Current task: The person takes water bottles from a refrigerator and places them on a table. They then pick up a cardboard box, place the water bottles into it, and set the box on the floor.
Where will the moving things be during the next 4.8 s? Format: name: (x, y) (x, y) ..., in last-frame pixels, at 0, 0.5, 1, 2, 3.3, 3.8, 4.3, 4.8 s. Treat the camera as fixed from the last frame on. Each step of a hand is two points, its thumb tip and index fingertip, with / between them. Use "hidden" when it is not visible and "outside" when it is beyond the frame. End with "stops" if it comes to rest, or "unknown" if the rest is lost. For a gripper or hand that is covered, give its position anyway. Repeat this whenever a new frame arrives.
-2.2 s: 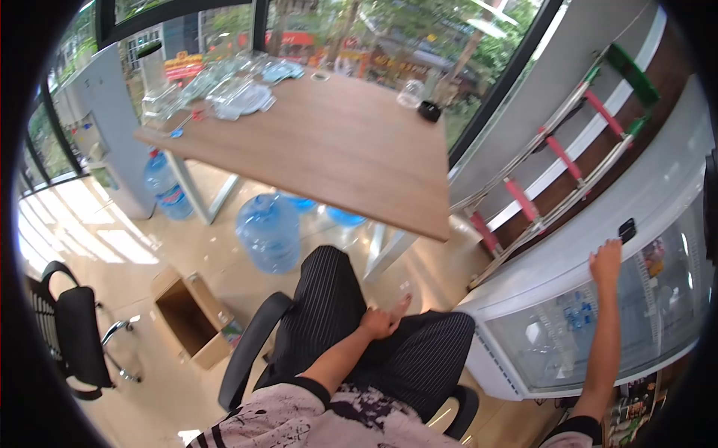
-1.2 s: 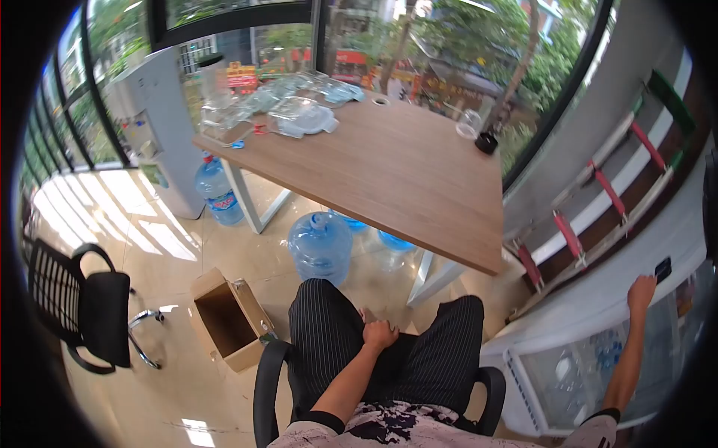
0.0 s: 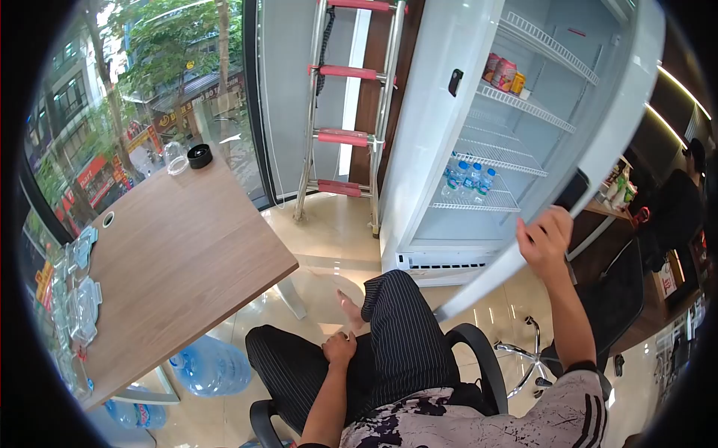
glass refrigerator door: (583, 185) (588, 260) (573, 247) stops
small blue-capped water bottle: (451, 183) (451, 183) (451, 183) hidden (140, 278) (118, 258) stops
small blue-capped water bottle: (471, 180) (471, 180) (471, 180) (485, 195) (145, 252) (137, 239) stops
small blue-capped water bottle: (486, 183) (486, 183) (486, 183) (499, 199) (162, 227) (158, 223) stops
left hand: (351, 334)/(344, 339) (381, 319)/(375, 321) (462, 199)/(456, 180) (486, 200)/(480, 189) (139, 225)/(127, 222) (181, 273)/(154, 248) (466, 225)/(465, 205) (455, 160)/(456, 147)
right hand: (522, 222)/(531, 233) (613, 286)/(644, 292) (550, 309)/(570, 287) (486, 205)/(500, 194) (161, 239)/(167, 210) (345, 215)/(352, 196) (475, 207)/(483, 203) (464, 182)/(474, 172)

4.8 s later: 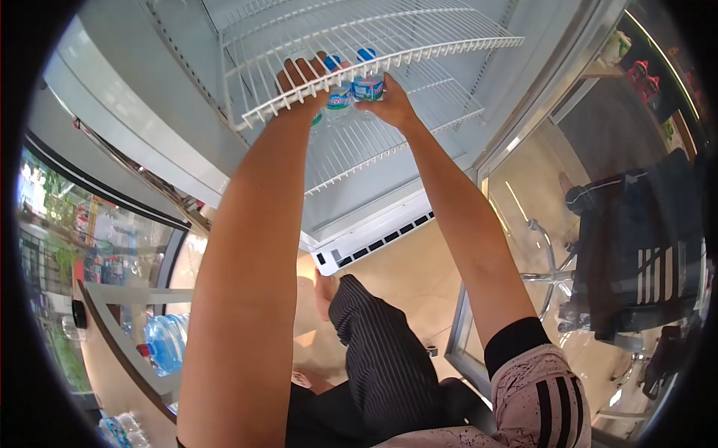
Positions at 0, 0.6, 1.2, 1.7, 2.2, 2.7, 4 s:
glass refrigerator door: (595, 235) (595, 235) (595, 235) (595, 235) (595, 235) (687, 93) hidden
small blue-capped water bottle: (311, 106) (195, 282) hidden hidden hidden hidden hidden
small blue-capped water bottle: (338, 95) (389, 145) hidden hidden hidden hidden hidden
small blue-capped water bottle: (367, 81) (415, 152) hidden (134, 439) stops
left hand: (322, 75)/(313, 53) (380, 152)/(361, 132) unknown
right hand: (356, 108)/(371, 77) (388, 162)/(415, 127) outside/(139, 437) (148, 446)/(127, 427) unknown

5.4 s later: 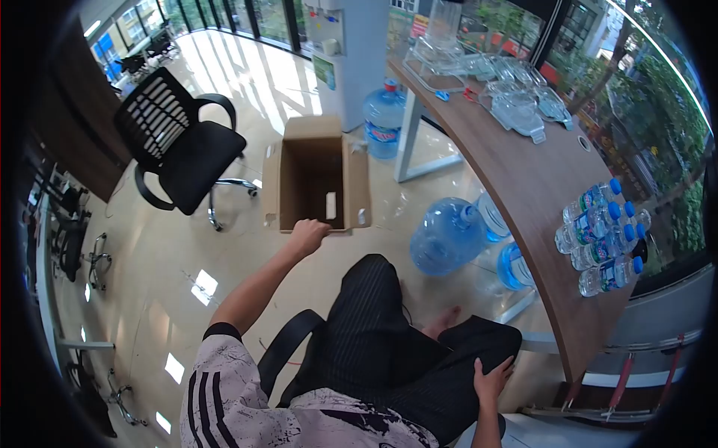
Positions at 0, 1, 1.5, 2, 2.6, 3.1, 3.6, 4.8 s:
cardboard box: (314, 179) outside outside (547, 419) (484, 424) (484, 427) (506, 440) (481, 447)
small blue-capped water bottle: (609, 277) (609, 277) (609, 277) (609, 277) (607, 279) (504, 422) (481, 399) (434, 367)
left hand: (322, 235)/(325, 236) outside/(488, 435) (497, 336)/(517, 272) (489, 301)/(511, 256) (468, 303)/(488, 258) (467, 301)/(491, 258) (514, 332)/(539, 297) (467, 372)/(500, 316)
right hand: (478, 364)/(513, 357) (520, 410)/(559, 368) (509, 415)/(549, 375) (578, 352)/(588, 331) (609, 268)/(614, 266) outside/(496, 404) (453, 409)/(458, 390) (430, 368)/(428, 349)

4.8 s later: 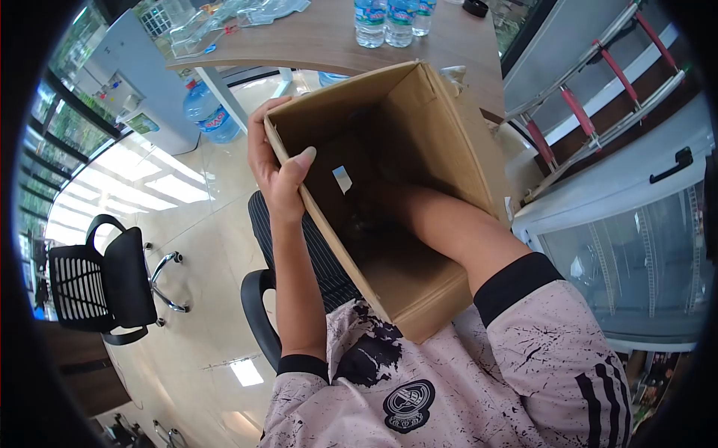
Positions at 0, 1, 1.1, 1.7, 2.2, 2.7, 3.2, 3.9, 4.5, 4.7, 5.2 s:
cardboard box: (387, 196) (372, 186) (377, 181) (402, 133) (385, 192) (400, 222) (417, 229) (397, 172) (407, 211) (412, 215) (429, 174)
small blue-capped water bottle: (399, 20) (399, 20) (399, 20) (405, 18) (516, 2) (424, 225) hidden hidden hidden hidden hidden
small blue-capped water bottle: (376, 218) (356, 216) (356, 216) hidden hidden hidden hidden hidden hidden hidden hidden
left hand: (304, 155)/(285, 99) (280, 162)/(270, 116) (283, 154)/(278, 110) (345, 128)/(336, 89) (332, 147)/(318, 104) (342, 151)/(323, 106) (342, 152)/(327, 103) (322, 134)/(317, 90) (317, 158)/(308, 104) (329, 160)/(320, 112) (362, 118)/(359, 86)
right hand: (377, 223)/(360, 212) (415, 7)/outside (417, 22)/(420, 16) (394, 30)/(415, 19) outside (465, 235)/(420, 203) (408, 209)/(392, 194) (358, 170)/(343, 157) (374, 184)/(360, 159) (442, 71)/(437, 44) (461, 76)/(450, 78)

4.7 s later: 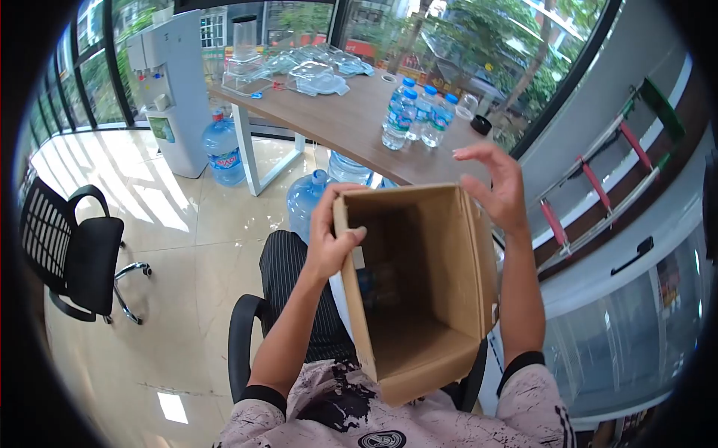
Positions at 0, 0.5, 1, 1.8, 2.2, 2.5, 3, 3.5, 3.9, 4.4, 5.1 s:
cardboard box: (413, 286) (428, 259) (427, 240) (401, 244) (391, 254) (394, 260) (404, 248) (447, 260) (436, 265) (404, 262) (376, 261)
small blue-capped water bottle: (399, 120) (399, 120) (399, 120) (399, 120) (400, 123) (400, 123) (491, 127) (447, 246) hidden hidden hidden
left hand: (360, 232)/(361, 194) (387, 208)/(387, 181) (409, 117)/(392, 90) (349, 185)/(349, 170) (338, 215)/(337, 185) (338, 213)/(337, 183) (369, 188)/(370, 172) (424, 194)/(428, 181) (409, 201)/(417, 181) (354, 203)/(360, 175) (303, 218)/(303, 185)
right hand: (457, 186)/(456, 166) (464, 189)/(455, 190) (456, 183)/(452, 188) (416, 162)/(411, 169) (387, 124)/(415, 121) (389, 122)/(412, 117) (503, 119)/(493, 98) (468, 268)/(456, 242) (389, 259)/(382, 241) (352, 245)/(344, 225) (323, 251)/(307, 236)

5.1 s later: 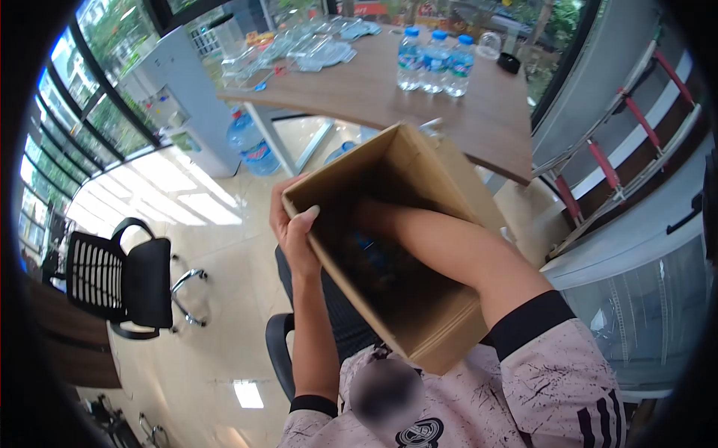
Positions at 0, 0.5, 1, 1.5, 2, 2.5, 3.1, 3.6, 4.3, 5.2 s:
cardboard box: (398, 246) (425, 244) (445, 215) (427, 240) (420, 267) (405, 257) (426, 235) (438, 261) (391, 231) (419, 221)
small blue-capped water bottle: (434, 62) (434, 62) (434, 62) (434, 62) (434, 62) (434, 62) (434, 62) (434, 62) (434, 62) (466, 67)
small blue-capped water bottle: (458, 66) (458, 66) (461, 71) (500, 68) (401, 232) hidden hidden hidden hidden hidden
left hand: (309, 215)/(304, 178) (345, 202)/(344, 171) (382, 184)/(382, 155) (360, 193)/(360, 163) (333, 209)/(331, 173) (320, 211)/(321, 172) (350, 192)/(353, 155) (351, 213)/(353, 169) (300, 201)/(299, 171) (338, 181)/(343, 154)
right hand: (361, 228)/(343, 215) (476, 64)/(484, 56) (449, 80)/(466, 68) (512, 112)/(484, 45) (437, 249)/(400, 216) (376, 217)/(371, 208) (379, 207)/(383, 210) (387, 201)/(389, 205) (371, 233)/(351, 206) (462, 80)/(469, 63)

